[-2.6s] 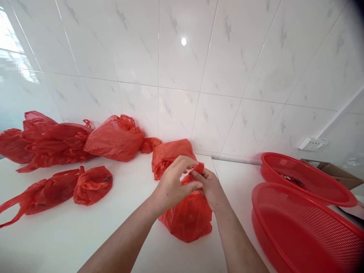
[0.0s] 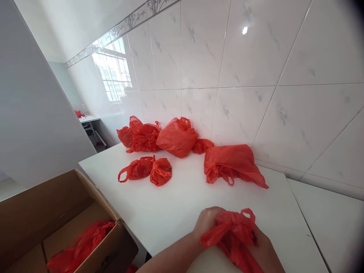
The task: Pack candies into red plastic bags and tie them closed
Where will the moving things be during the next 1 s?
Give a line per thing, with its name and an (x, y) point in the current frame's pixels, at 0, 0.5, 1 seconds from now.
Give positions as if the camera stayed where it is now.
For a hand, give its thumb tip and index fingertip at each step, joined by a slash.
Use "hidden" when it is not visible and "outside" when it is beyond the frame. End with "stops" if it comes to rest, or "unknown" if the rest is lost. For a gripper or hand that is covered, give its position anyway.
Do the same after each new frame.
red plastic bag of candies: (234, 239) (188, 208) (150, 183)
right hand: (238, 232)/(237, 227) (238, 228)/(234, 225) (234, 214)/(229, 211)

